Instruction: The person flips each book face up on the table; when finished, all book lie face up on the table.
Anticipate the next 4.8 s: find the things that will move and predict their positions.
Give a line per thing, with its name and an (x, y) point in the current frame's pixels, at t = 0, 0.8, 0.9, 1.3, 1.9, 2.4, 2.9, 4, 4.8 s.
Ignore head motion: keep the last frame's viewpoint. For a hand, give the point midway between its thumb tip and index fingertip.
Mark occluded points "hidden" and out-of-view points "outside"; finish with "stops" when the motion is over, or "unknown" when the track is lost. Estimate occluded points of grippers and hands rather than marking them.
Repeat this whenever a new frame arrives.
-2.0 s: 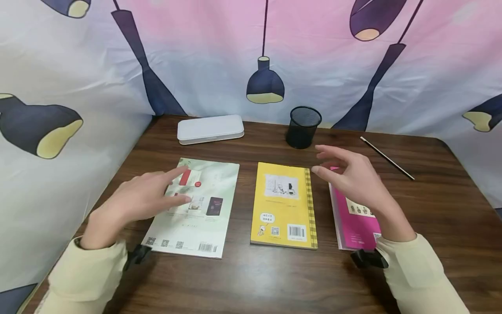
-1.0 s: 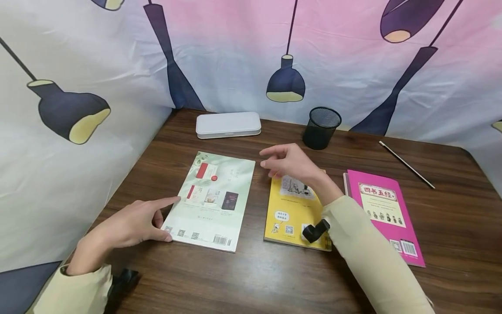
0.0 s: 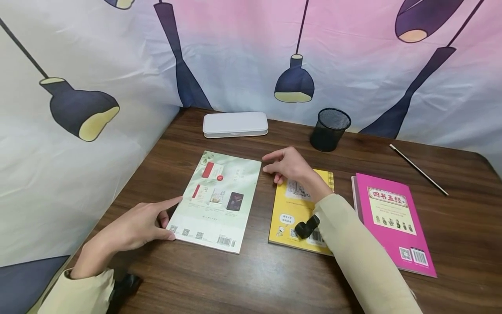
right hand: (256, 165) (255, 165) (255, 165) (256, 164) (262, 162) (262, 159) (263, 161) (266, 162) (264, 155)

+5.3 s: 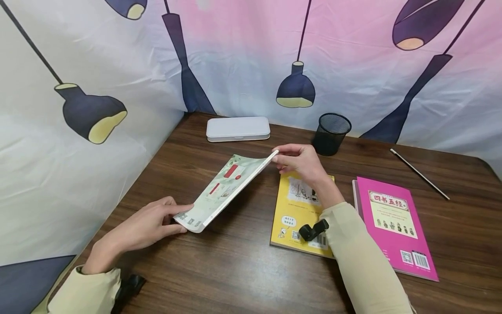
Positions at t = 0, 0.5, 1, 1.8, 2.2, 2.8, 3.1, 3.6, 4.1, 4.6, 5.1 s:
white and pale green magazine: (226, 189) (234, 174) (221, 166) (218, 164) (216, 162) (218, 163) (222, 165) (232, 169) (233, 180) (233, 190) (233, 191)
left hand: (184, 217) (178, 211) (166, 187) (157, 181) (154, 179) (160, 182) (164, 183) (175, 187) (177, 201) (179, 212) (180, 215)
right hand: (268, 154) (271, 147) (270, 140) (269, 131) (268, 129) (267, 133) (268, 133) (271, 139) (267, 154) (264, 165) (263, 168)

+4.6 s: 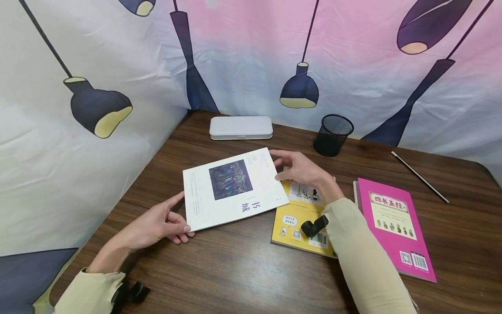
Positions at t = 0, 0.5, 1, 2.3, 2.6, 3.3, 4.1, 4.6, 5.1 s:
white and pale green magazine: (235, 188) (235, 188) (234, 189) (235, 190) (234, 191) (234, 190) (226, 192) (223, 195) (220, 197)
left hand: (181, 207) (181, 210) (181, 210) (179, 182) (180, 176) (183, 177) (173, 192) (170, 201) (166, 210)
right hand: (266, 164) (265, 166) (265, 166) (278, 180) (278, 188) (277, 196) (270, 184) (267, 183) (263, 177)

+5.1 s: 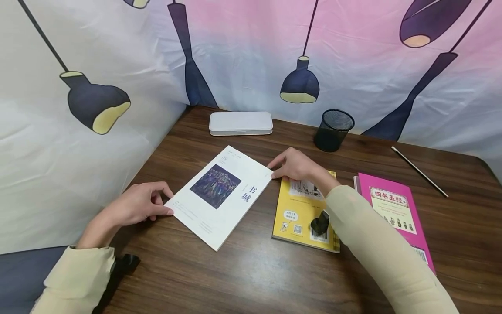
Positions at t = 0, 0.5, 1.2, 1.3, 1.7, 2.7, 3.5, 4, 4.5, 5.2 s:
left hand: (166, 207) (169, 210) (171, 206) (171, 206) (172, 206) (172, 206) (170, 204) (171, 203) (170, 203) (224, 192)
right hand: (263, 174) (261, 167) (255, 170) (256, 168) (256, 170) (254, 164) (251, 164) (251, 163) (252, 161) (297, 141)

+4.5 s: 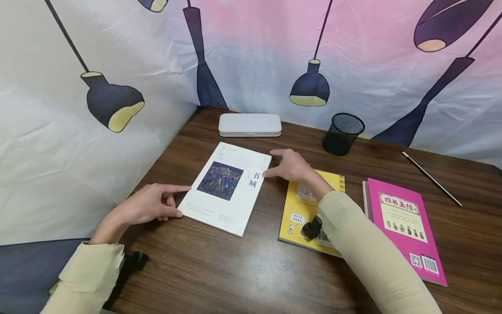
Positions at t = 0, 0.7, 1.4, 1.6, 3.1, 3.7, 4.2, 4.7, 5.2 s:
left hand: (179, 200) (232, 191) (275, 209) (277, 214) stops
right hand: (261, 162) (306, 143) (345, 173) (343, 177) (338, 181) (341, 181) (344, 178) (345, 179) (347, 179)

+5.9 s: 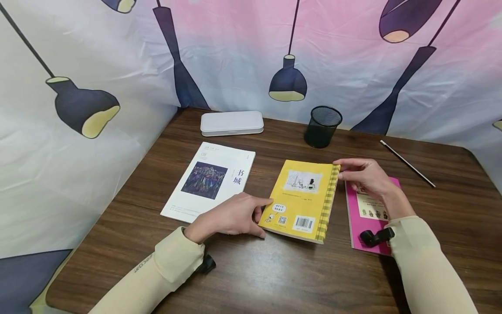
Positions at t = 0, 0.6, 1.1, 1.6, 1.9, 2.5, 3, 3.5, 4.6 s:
yellow book: (302, 200) (302, 198) (301, 195) (303, 185) (304, 177) (298, 170) (296, 165) (295, 166) (291, 173)
left hand: (264, 218) (266, 220) (266, 216) (264, 210) (264, 205) (260, 199) (251, 175) (250, 174) (246, 177)
right hand: (330, 169) (330, 167) (330, 164) (330, 155) (331, 150) (331, 140) (332, 138) (332, 137) (324, 157)

